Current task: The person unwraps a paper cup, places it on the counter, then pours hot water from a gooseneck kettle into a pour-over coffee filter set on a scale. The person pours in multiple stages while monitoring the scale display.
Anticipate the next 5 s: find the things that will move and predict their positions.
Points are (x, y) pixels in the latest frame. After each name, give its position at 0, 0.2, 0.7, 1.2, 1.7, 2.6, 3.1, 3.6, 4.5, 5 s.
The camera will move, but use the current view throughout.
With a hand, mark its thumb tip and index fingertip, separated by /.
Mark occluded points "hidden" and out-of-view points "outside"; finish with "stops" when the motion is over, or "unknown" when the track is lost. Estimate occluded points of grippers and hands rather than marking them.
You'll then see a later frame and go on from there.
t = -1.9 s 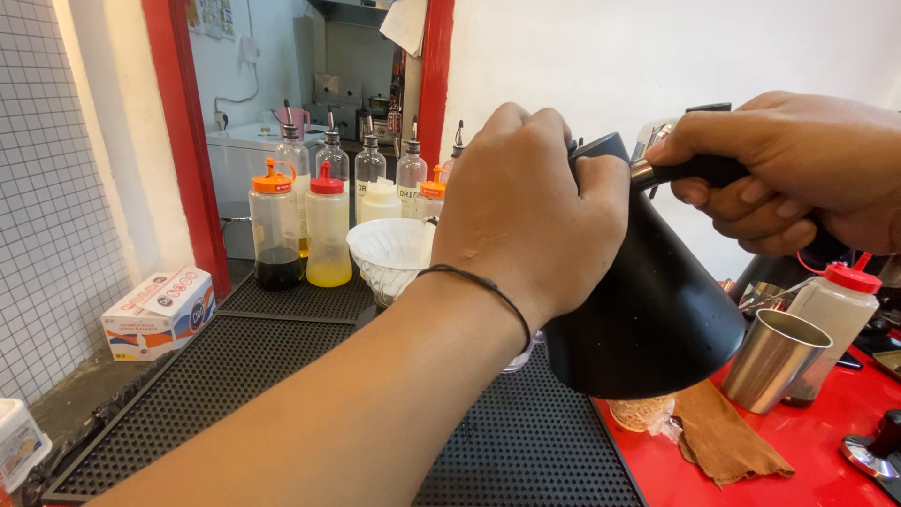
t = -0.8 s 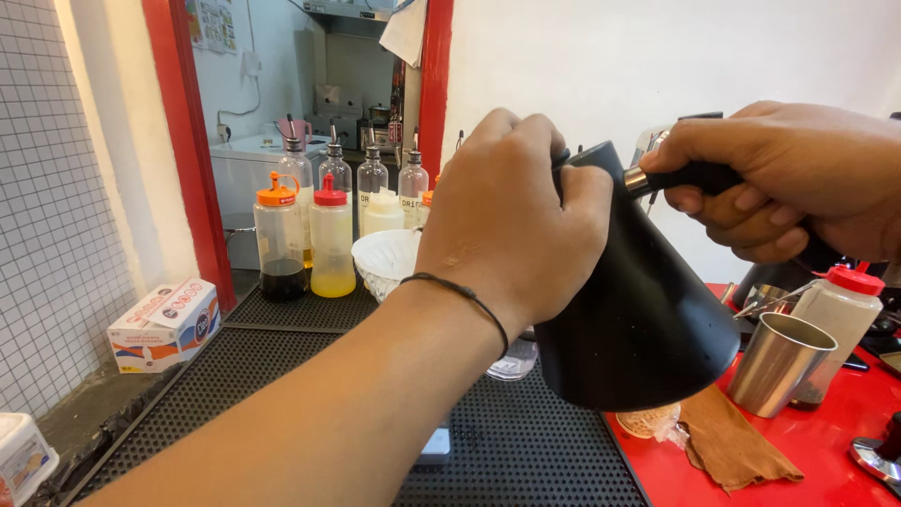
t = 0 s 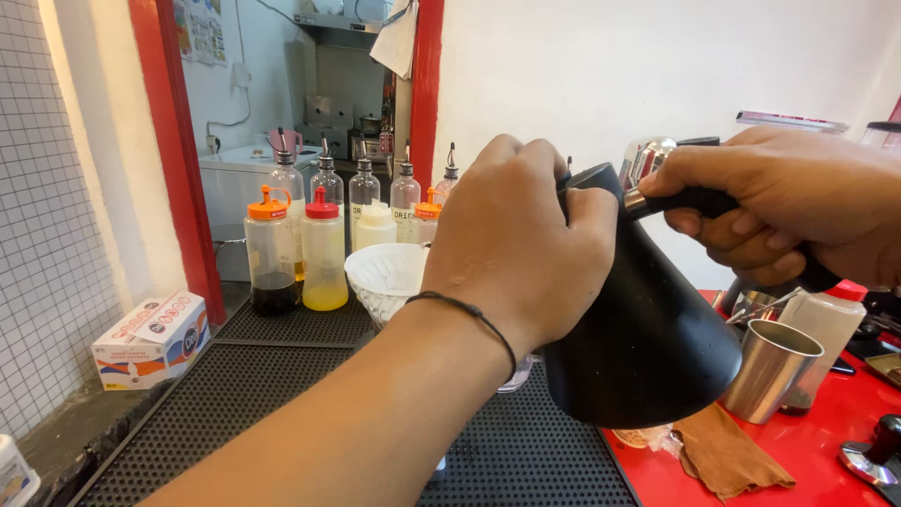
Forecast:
black gooseneck kettle: (631, 306) (625, 301) (622, 287) (613, 298) (618, 296) (627, 289) (585, 286) (574, 242) (579, 225) (580, 225)
left hand: (581, 189)/(554, 189) (581, 181)/(551, 181) (587, 166)/(555, 169) (576, 170)/(545, 185) (588, 172)/(549, 188) (594, 161)/(551, 175) (596, 150)/(552, 159) (621, 79)/(579, 95) (629, 49)/(596, 66) (622, 56)/(584, 73)
right hand: (647, 177)/(700, 228) (643, 172)/(696, 223) (646, 164)/(695, 214) (636, 170)/(683, 224) (638, 174)/(684, 224) (652, 169)/(698, 216) (645, 169)/(685, 217) (667, 118)/(695, 168) (676, 101)/(705, 152) (677, 107)/(703, 157)

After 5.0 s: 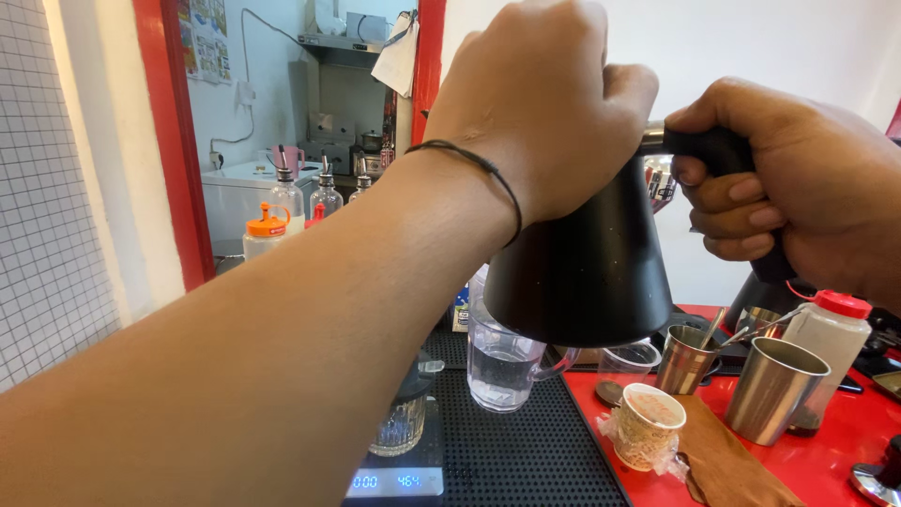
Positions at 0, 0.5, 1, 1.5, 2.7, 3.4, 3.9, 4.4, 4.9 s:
black gooseneck kettle: (580, 242) (576, 266) (590, 275) (597, 280) (585, 314) (592, 321) (598, 328) (601, 328) (608, 328)
left hand: (622, 68)/(582, 85) (545, 128)/(556, 135) (539, 134)/(557, 144) (550, 130)/(560, 149) (494, 165)/(539, 181) (452, 164)/(527, 194) (450, 188)/(527, 206) stops
right hand: (680, 119)/(709, 172) (655, 159)/(686, 209) (665, 166)/(700, 220) (671, 165)/(698, 227) (676, 208)/(685, 268) (634, 196)/(649, 258) (632, 204)/(651, 253) stops

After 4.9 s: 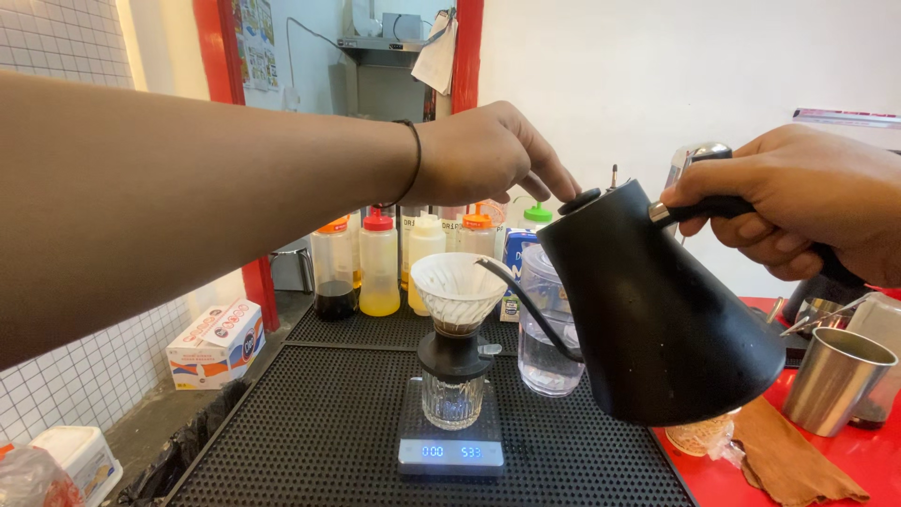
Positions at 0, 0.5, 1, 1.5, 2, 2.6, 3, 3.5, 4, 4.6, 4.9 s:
black gooseneck kettle: (649, 304) (635, 284) (644, 303) (642, 293) (633, 303) (643, 316) (634, 298) (637, 318) (639, 301) (633, 296) (646, 299)
left hand: (506, 185)/(574, 199) (512, 161)/(576, 180) (512, 165)/(569, 187) (520, 160)/(575, 183) (519, 152)/(574, 184) (517, 174)/(570, 204) (521, 161)/(576, 186) (517, 177)/(570, 201) (522, 172)/(577, 194) (519, 159)/(572, 183) (519, 171)/(575, 194)
right hand: (669, 194)/(693, 236) (668, 177)/(684, 224) (671, 190)/(688, 233) (670, 187)/(683, 231) (664, 187)/(677, 240) (666, 203)/(682, 248) (660, 191)/(674, 239) (657, 204)/(678, 247) (660, 193)/(677, 240) (662, 185)/(671, 233) (655, 189)/(670, 231)

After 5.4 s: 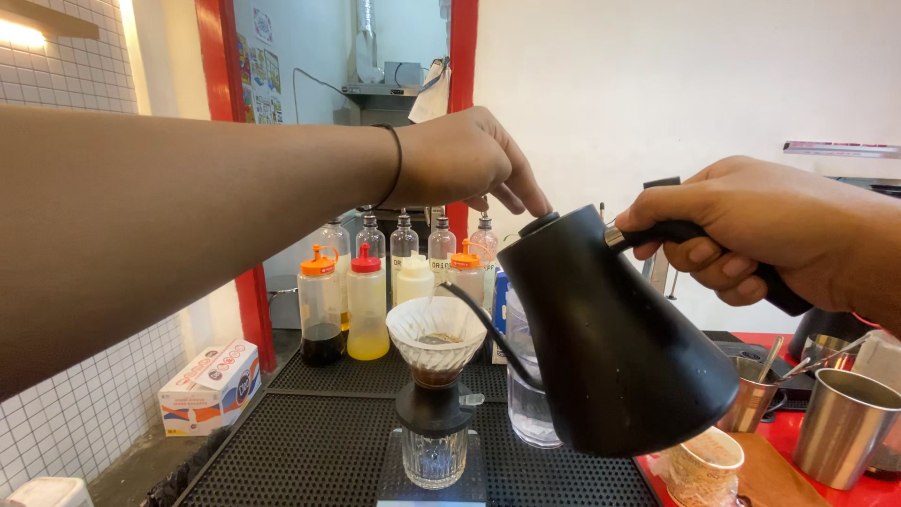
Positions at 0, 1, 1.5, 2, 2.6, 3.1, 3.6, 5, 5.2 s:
black gooseneck kettle: (608, 332) (628, 330) (616, 356) (624, 350) (605, 333) (608, 347) (617, 354) (638, 351) (637, 351)
left hand: (488, 184)/(541, 214) (501, 193)/(559, 219) (491, 196)/(542, 227) (493, 203)/(548, 229) (513, 175)/(577, 205) (513, 200)/(578, 223) (503, 214)/(575, 232) (510, 185)/(572, 213) (505, 190)/(573, 221)
right hand: (631, 217)/(648, 263) (638, 217)/(657, 262) (625, 227)/(649, 276) (633, 230)/(657, 275) (673, 234)/(679, 283) (675, 248)/(674, 295) (672, 248)/(679, 298) (682, 233)/(697, 273) (687, 237)/(687, 268)

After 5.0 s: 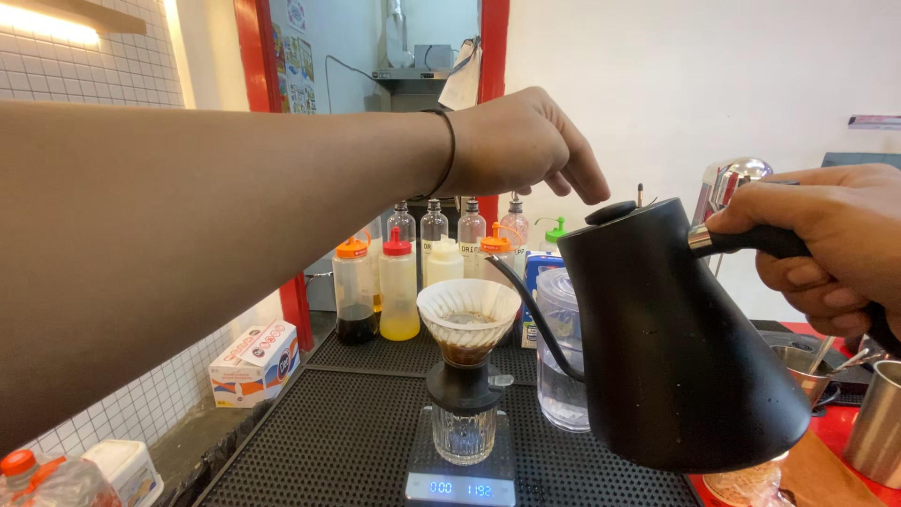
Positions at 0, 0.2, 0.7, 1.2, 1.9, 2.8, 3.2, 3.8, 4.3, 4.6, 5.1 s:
black gooseneck kettle: (672, 338) (671, 337) (680, 343) (671, 342) (664, 341) (665, 332) (668, 349) (665, 332) (667, 328) (675, 319) (662, 326)
left hand: (539, 168)/(604, 196) (535, 173)/(604, 205) (535, 186)/(599, 217) (529, 182)/(593, 213) (520, 184)/(588, 214) (526, 203)/(591, 217) (521, 223)/(581, 234) (515, 203)/(580, 218) (518, 179)/(582, 204) (522, 180)/(589, 200) (522, 171)/(582, 197)
right hand: (721, 216)/(737, 259) (727, 220)/(727, 253) (709, 223)/(716, 248) (695, 215)/(705, 244) (691, 216)/(701, 246) (686, 219)/(702, 247) (683, 232)/(695, 253) (682, 219)/(695, 247) (691, 205)/(708, 240) (699, 203)/(710, 229) (698, 199)/(703, 236)

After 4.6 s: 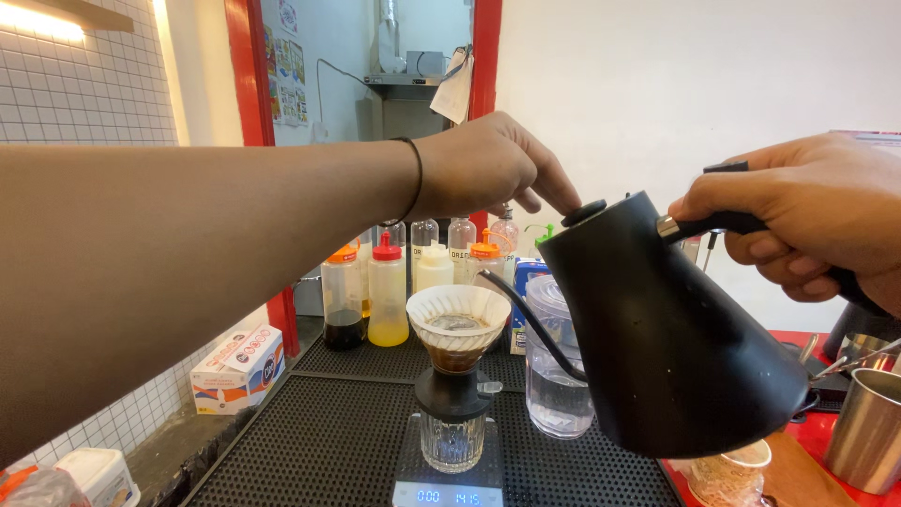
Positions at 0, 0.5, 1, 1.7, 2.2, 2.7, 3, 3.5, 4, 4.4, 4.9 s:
black gooseneck kettle: (660, 327) (648, 333) (660, 355) (638, 306) (645, 307) (647, 311) (656, 333) (652, 344) (662, 347) (643, 323) (655, 348)
left hand: (511, 188)/(577, 208) (511, 178)/(570, 205) (521, 203)/(573, 230) (530, 158)/(580, 184) (525, 164)/(580, 187) (513, 170)/(573, 191) (511, 193)/(571, 215) (501, 196)/(561, 219) (510, 207)/(571, 229) (518, 171)/(570, 198) (518, 196)/(568, 224)
right hand: (683, 212)/(695, 238) (683, 208)/(687, 245) (680, 229)/(693, 255) (691, 195)/(694, 228) (694, 197)/(697, 227) (693, 197)/(702, 228) (682, 212)/(689, 244) (676, 217)/(684, 247) (680, 227)/(688, 250) (676, 203)/(682, 237) (675, 219)/(686, 247)

